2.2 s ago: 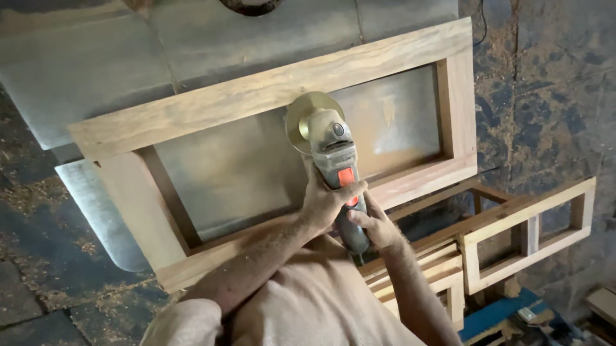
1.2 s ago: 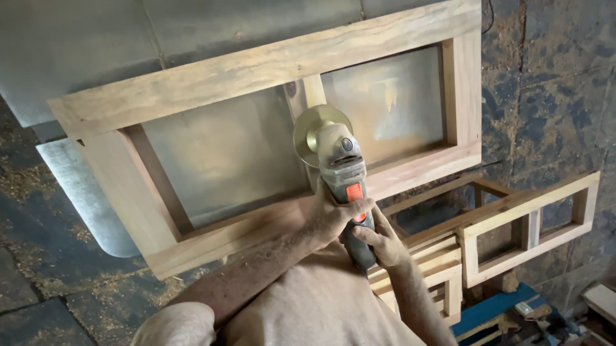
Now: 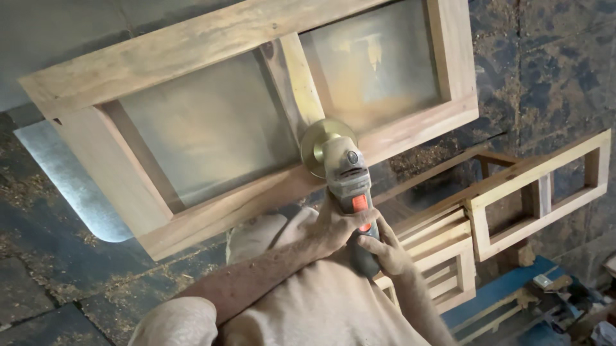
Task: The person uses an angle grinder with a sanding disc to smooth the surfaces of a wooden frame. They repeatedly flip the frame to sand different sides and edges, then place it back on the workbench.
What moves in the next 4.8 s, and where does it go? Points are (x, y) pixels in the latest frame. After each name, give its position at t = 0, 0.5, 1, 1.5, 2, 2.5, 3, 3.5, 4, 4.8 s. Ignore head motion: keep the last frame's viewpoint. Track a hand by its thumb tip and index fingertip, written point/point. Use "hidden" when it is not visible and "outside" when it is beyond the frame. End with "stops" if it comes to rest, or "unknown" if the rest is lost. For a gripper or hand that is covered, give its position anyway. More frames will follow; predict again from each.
angle grinder with sanding disc: (350, 188) (356, 200) (313, 85) (321, 107) (325, 118) (333, 138) (344, 178) (365, 217) (329, 101) (309, 165)
left hand: (374, 214)/(355, 183) (375, 225)/(358, 193) (338, 101)/(322, 80) (344, 120)/(326, 97) (349, 132)/(334, 112) (357, 155)/(336, 128) (368, 201)/(356, 177) (386, 246)/(374, 215) (353, 123)/(339, 97) (333, 185)/(312, 161)
right hand: (360, 240)/(356, 209) (362, 249)/(358, 218) (330, 150)/(330, 119) (337, 166)/(337, 137) (341, 177)/(340, 148) (348, 195)/(348, 164) (353, 232)/(354, 198) (366, 268)/(365, 239) (335, 170)/(339, 134) (327, 227)/(329, 185)

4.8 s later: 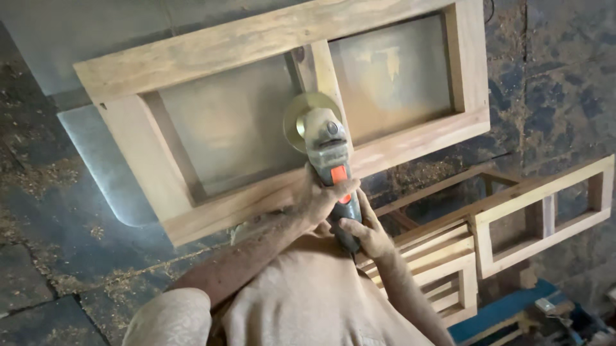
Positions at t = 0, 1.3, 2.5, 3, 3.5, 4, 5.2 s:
angle grinder with sanding disc: (330, 162) (339, 78) (360, 148) (367, 198) (394, 244) (462, 297) (468, 302)
wooden frame with center crossbar: (318, 106) (318, 106) (318, 106) (318, 106) (318, 106) (318, 106) (245, 93)
left hand: (353, 182)/(333, 159) (368, 93)/(353, 77) (386, 167)/(367, 144) (392, 221)/(374, 194) (411, 290)/(402, 248) (305, 199)/(314, 174) (239, 175)/(265, 121)
right hand: (344, 223)/(346, 184) (357, 145)/(355, 116) (375, 210)/(369, 177) (378, 256)/(371, 224) (387, 300)/(388, 268) (430, 338)/(428, 308) (438, 342)/(435, 310)

